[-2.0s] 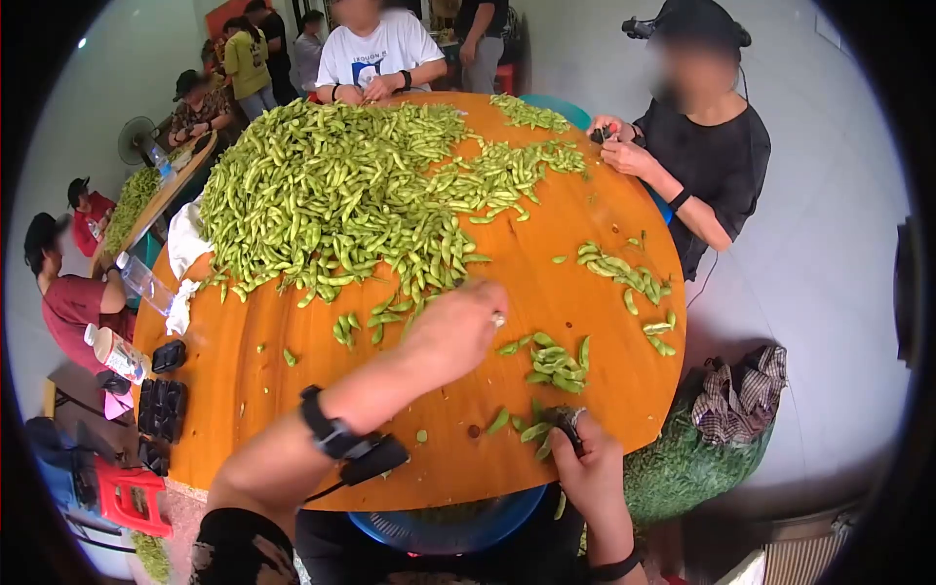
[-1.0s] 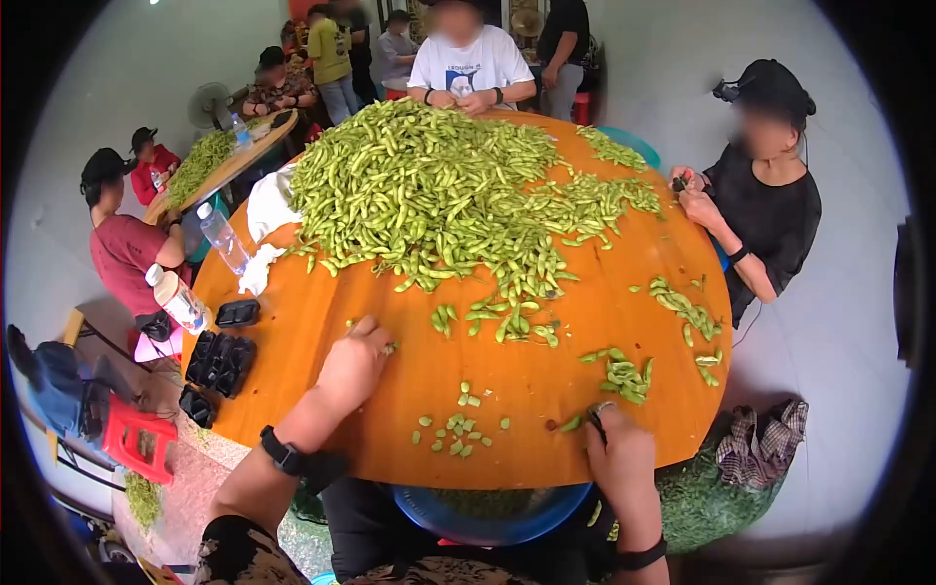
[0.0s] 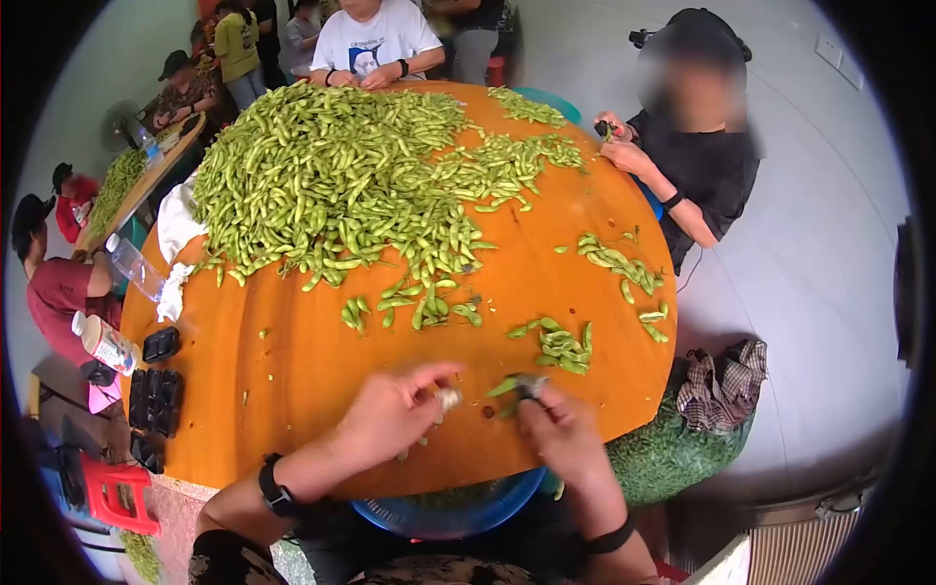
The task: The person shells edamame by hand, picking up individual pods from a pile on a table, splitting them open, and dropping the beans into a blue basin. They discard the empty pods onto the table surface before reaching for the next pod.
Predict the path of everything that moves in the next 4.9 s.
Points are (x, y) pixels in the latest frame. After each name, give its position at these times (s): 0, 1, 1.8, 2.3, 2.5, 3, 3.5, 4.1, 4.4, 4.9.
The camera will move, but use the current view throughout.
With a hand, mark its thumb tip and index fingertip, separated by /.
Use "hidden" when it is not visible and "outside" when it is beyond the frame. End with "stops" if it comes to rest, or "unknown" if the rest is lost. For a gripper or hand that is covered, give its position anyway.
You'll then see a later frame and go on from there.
small black shelling tool with teal handle: (526, 392) (491, 395) (479, 394) (491, 405) (494, 410) (493, 421) (508, 410) (538, 384) (538, 376) (528, 385)
green edamame pod: hidden (473, 376) (463, 377) (458, 405) (464, 403) (466, 416) (482, 405) (513, 387) stops
green edamame pod: hidden hidden hidden hidden hidden (455, 313) (455, 313) (475, 317) (496, 354) (512, 391)
left hand: (454, 403)/(465, 392) (458, 404)/(478, 361) (444, 393)/(477, 359) (462, 412)/(465, 402) (465, 407)/(468, 401) (466, 420)/(473, 413) (459, 407)/(481, 393) (456, 323)/(467, 308) (474, 362)/(482, 350) (470, 353)/(483, 343)
right hand: (524, 404)/(516, 399) (484, 411)/(479, 412) (478, 402)/(468, 407) (481, 415)/(497, 416) (481, 421)/(490, 424) (474, 431)/(487, 436) (490, 415)/(500, 419) (538, 405)/(537, 385) (532, 395)/(534, 380) (524, 400)/(535, 391)

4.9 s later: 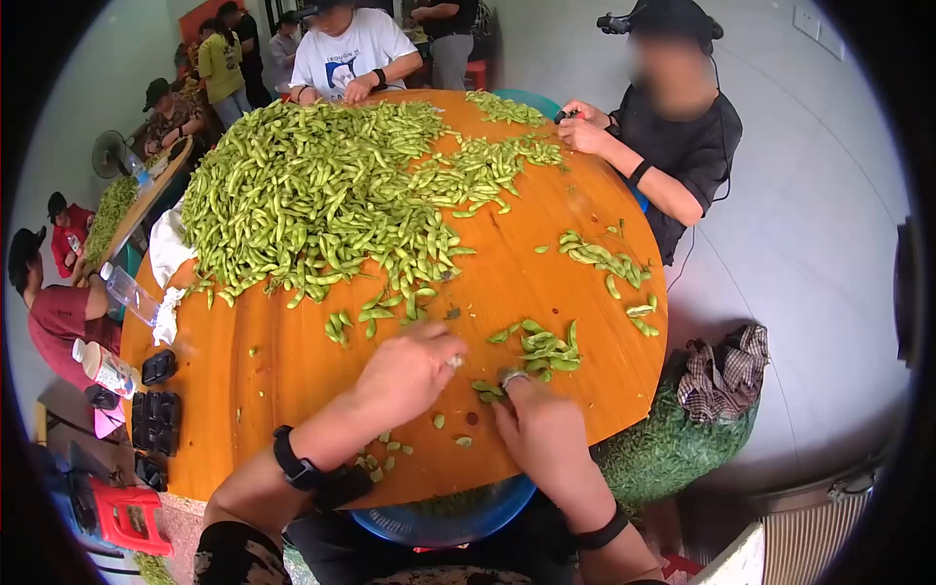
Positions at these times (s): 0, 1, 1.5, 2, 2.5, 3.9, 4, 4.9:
small black shelling tool with teal handle: (507, 389) (511, 409) (507, 392) (462, 394) (464, 398) (455, 396) (452, 400) (468, 412)
green edamame pod: hidden (373, 314) (375, 308) (441, 382) (444, 390) (436, 386) (433, 389) (451, 409)
left hand: (447, 360)/(460, 350) (382, 424)/(382, 409) (365, 319)/(368, 300) (423, 395)/(447, 364) (428, 408)/(448, 374) (424, 386)/(443, 375) (423, 386)/(443, 377) (437, 434)/(453, 373)
right hand: (504, 404)/(515, 395) (512, 423)/(520, 417) (508, 413)/(512, 398) (457, 407)/(461, 425) (457, 407)/(450, 397) (449, 406)/(442, 402) (446, 408)/(439, 404) (448, 416)/(457, 423)

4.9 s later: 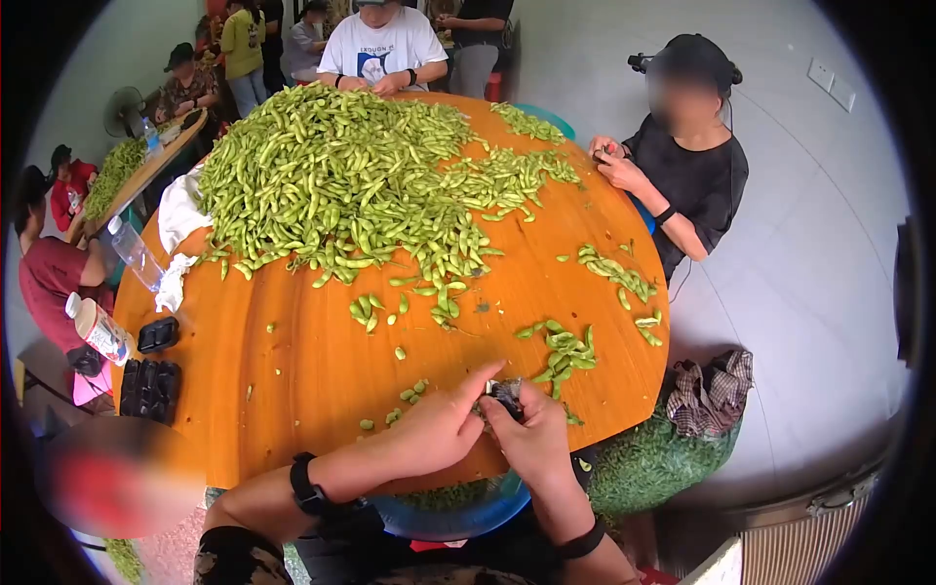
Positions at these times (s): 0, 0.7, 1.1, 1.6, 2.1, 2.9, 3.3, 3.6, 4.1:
small black shelling tool with teal handle: (505, 398) (552, 385) (528, 373) (502, 390) (489, 381) (492, 388) (509, 384) (509, 387) (508, 391)
green edamame pod: (487, 395) (528, 387) hidden hidden hidden hidden hidden hidden hidden
green edamame pod: hidden (454, 297) (473, 347) (485, 397) (474, 390) (467, 399) (480, 388) (485, 391) (483, 382)
left hand: (472, 419)/(492, 361) (451, 299)/(438, 297) (461, 355)/(478, 339) (466, 401)/(494, 361) (456, 390)/(479, 362) (458, 376)/(479, 370) (462, 388)/(485, 375) (473, 382)/(483, 378) (470, 397)/(471, 374)
right hand: (486, 401)/(493, 408) (549, 399)/(554, 400) (524, 388)/(523, 401) (498, 405)/(496, 411) (487, 392)/(483, 392) (483, 401)/(479, 400) (503, 394)/(497, 388) (499, 401)/(494, 399) (500, 401)/(495, 399)

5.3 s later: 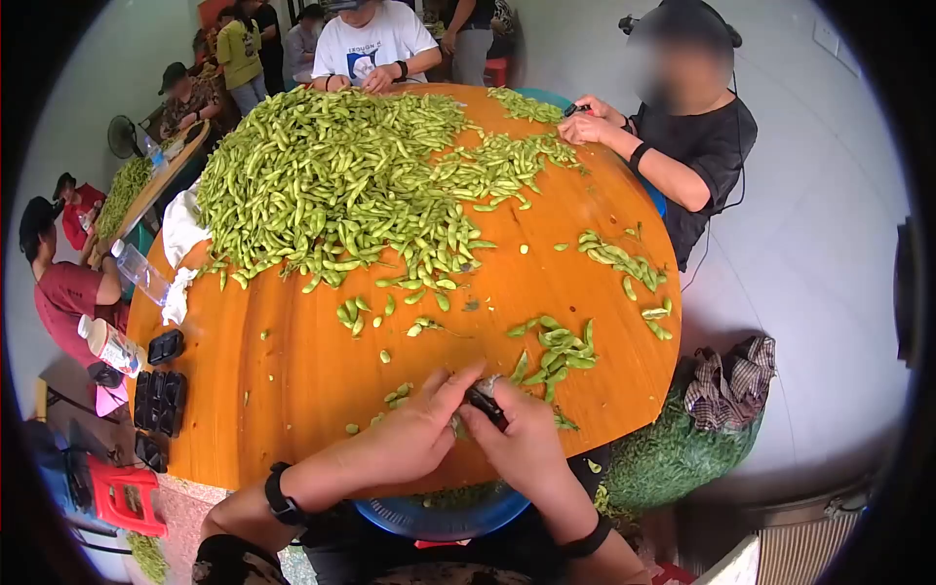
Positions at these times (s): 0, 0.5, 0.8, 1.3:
small black shelling tool with teal handle: (486, 404) (512, 392) (502, 377) (495, 391)
green edamame pod: (427, 323) (425, 322) (468, 363) (477, 383)
left hand: (445, 424)/(475, 360) (417, 327)/(424, 309) (457, 370)/(470, 357) (462, 388)/(475, 376)
right hand: (469, 413)/(481, 399) (507, 406)/(512, 397) (499, 392)/(496, 407) (493, 401)/(484, 402)

